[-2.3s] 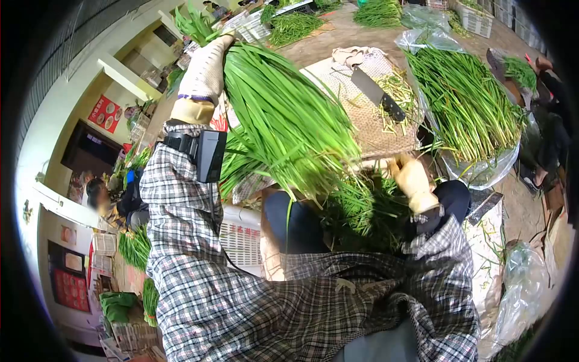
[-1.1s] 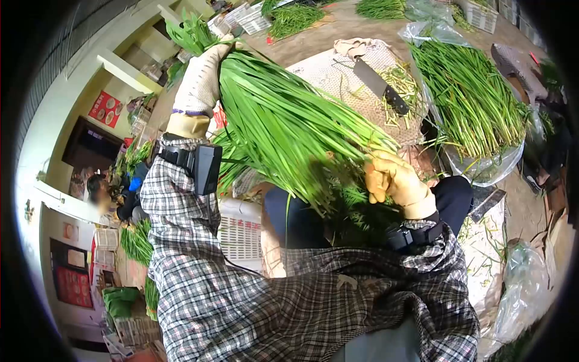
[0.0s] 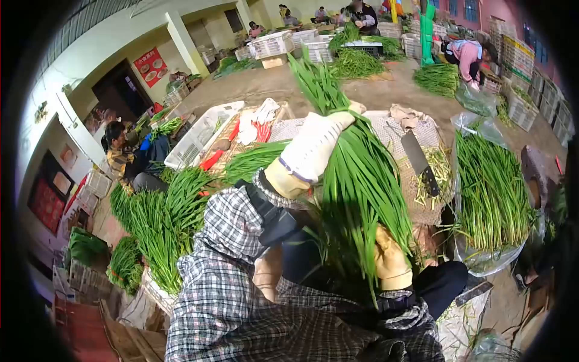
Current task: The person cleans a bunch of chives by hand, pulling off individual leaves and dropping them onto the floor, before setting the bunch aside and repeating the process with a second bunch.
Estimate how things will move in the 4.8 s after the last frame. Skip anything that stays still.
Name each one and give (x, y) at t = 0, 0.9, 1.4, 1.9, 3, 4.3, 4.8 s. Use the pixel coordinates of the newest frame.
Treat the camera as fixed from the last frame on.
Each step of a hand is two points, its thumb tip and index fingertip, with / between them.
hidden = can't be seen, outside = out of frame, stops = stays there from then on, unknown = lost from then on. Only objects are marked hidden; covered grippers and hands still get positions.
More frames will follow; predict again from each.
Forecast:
large bunch of green chives: (360, 172) (339, 160) (356, 163) (352, 165) (358, 152) (337, 154) (327, 138)
left hand: (355, 120)/(362, 114) (319, 107)/(322, 94) (351, 104)/(352, 98) (328, 80)/(333, 83) (324, 64)/(334, 70) (308, 59)/(317, 66) (281, 44)/(292, 51)
right hand: (377, 234)/(380, 219) (373, 252)/(384, 235) (392, 233)/(386, 226) (396, 233)/(390, 230) (383, 209)/(388, 208) (372, 231)/(374, 226) (346, 256)/(351, 230)

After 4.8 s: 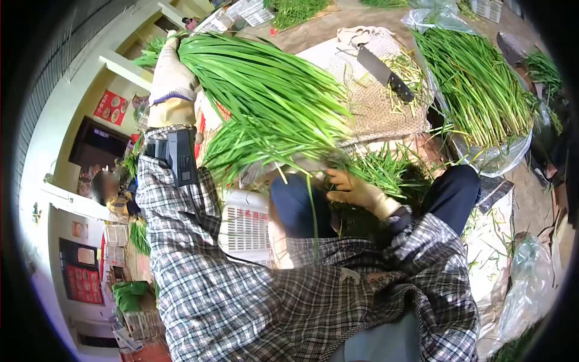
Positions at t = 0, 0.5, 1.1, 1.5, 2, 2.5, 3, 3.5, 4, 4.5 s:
large bunch of green chives: (258, 89) (289, 68) (265, 69) (267, 64) (262, 56) (274, 58) (263, 74) (270, 99) (268, 100) (284, 142)
left hand: (171, 35)/(184, 34) (185, 15)/(203, 11) (164, 14)/(187, 13) (166, 18)/(190, 13) (153, 11)/(180, 3) (168, 6)/outside (152, 27)/(171, 22) (159, 52)/(176, 44) (172, 51)/(187, 45) (190, 87)/(207, 76)
right hand: (329, 196)/(328, 166) (312, 131)/(291, 121) (367, 181)/(372, 179) (328, 144)/(304, 141) (354, 204)/(367, 174) (335, 159)/(334, 154) (378, 157)/(391, 125) (391, 114)/(381, 112) (361, 125)/(359, 109) (383, 149)/(374, 150)

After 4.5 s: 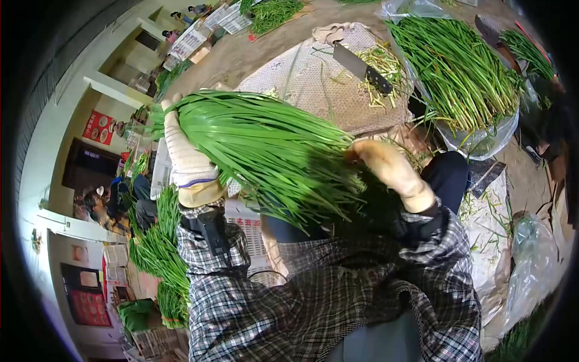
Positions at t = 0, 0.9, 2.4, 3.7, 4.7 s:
large bunch of green chives: (262, 149) (274, 133) (234, 119) (270, 112) (231, 123)
left hand: (165, 106)/(181, 92) (152, 91)/(180, 85) (142, 67)/(159, 62) (156, 62)/(172, 55) (129, 86)/(148, 75)
right hand: (362, 146)/(354, 147) (339, 168)/(330, 154) (375, 190)/(382, 197) (343, 136)/(329, 133) (361, 162)/(359, 151)

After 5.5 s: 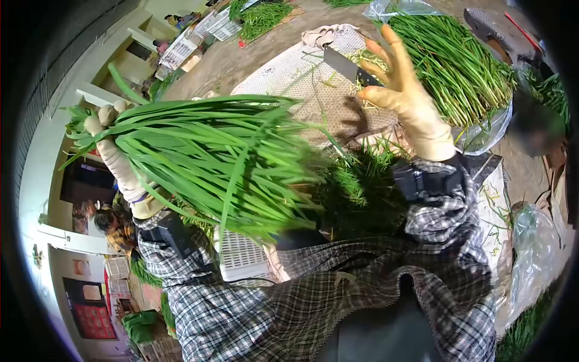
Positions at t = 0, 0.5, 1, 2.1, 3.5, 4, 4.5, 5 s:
large bunch of green chives: (208, 158) (219, 145) (217, 174) (319, 98) stops
small handful of green chives: hidden hidden hidden hidden (268, 141) (286, 138) (283, 148) (287, 152)
left hand: (89, 130)/(107, 122) (107, 112)/(129, 92) (98, 125)/(112, 136) (279, 50)/(254, 45) (279, 161)/(282, 159) (292, 153)/(304, 149) (283, 157)/(302, 157) (282, 156)/(301, 150)
right hand: (354, 113)/(365, 52) (328, 216)/(330, 208) (350, 74)/(335, 45) (362, 190)/(365, 180) (308, 163)/(319, 156) (293, 176)/(303, 173) (308, 172)/(318, 169) (310, 195)/(321, 189)

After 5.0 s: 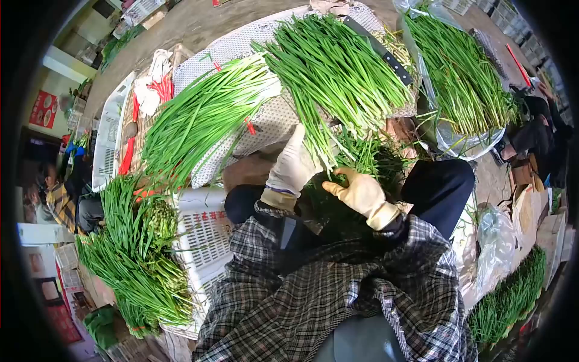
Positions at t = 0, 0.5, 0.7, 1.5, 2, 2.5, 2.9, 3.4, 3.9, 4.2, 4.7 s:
small handful of green chives: (313, 127) (310, 123) (312, 122) (310, 114) (308, 121) (306, 123) (295, 108) (295, 117) (301, 113) stops
left hand: (309, 131)/(330, 127) (315, 142)/(329, 137) (318, 143)/(333, 139) (311, 136)/(323, 143) (322, 142)/(331, 147) (320, 145)/(329, 150) (299, 129)/(306, 152) (307, 134)/(322, 141) (316, 148)/(324, 140) (315, 142)/(326, 138) (319, 150)/(327, 141)
right hand: (330, 182)/(339, 175) (335, 200)/(338, 203) (348, 198)/(344, 202) (366, 166)/(335, 145) (336, 170)/(343, 171) (343, 140)/(345, 144) (338, 94)/(347, 91) (348, 139)/(342, 151) (365, 199)/(365, 203) (339, 162)/(348, 154) (336, 157)/(335, 157)

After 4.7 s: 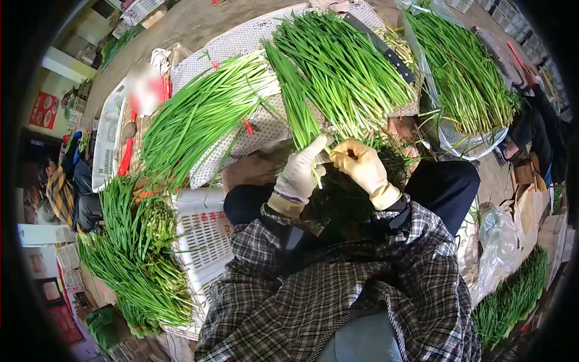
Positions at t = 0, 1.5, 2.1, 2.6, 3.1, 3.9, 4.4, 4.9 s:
small handful of green chives: (299, 110) (295, 111) (299, 112) (306, 115) (307, 119) (300, 112) (294, 109) (306, 109)
left hand: (319, 151)/(327, 141) (312, 146)/(319, 141) (314, 145)/(322, 144) (320, 140)/(329, 137) (331, 159)/(335, 159) (322, 144)/(326, 142) (317, 144)/(318, 144) (329, 148)/(339, 151)
right hand: (337, 157)/(335, 158) (341, 160)/(346, 154) (326, 174)/(335, 166) (333, 156)/(342, 159) (342, 165)/(343, 165) (349, 147)/(357, 144) (365, 217)/(379, 216) (339, 165)/(354, 155)

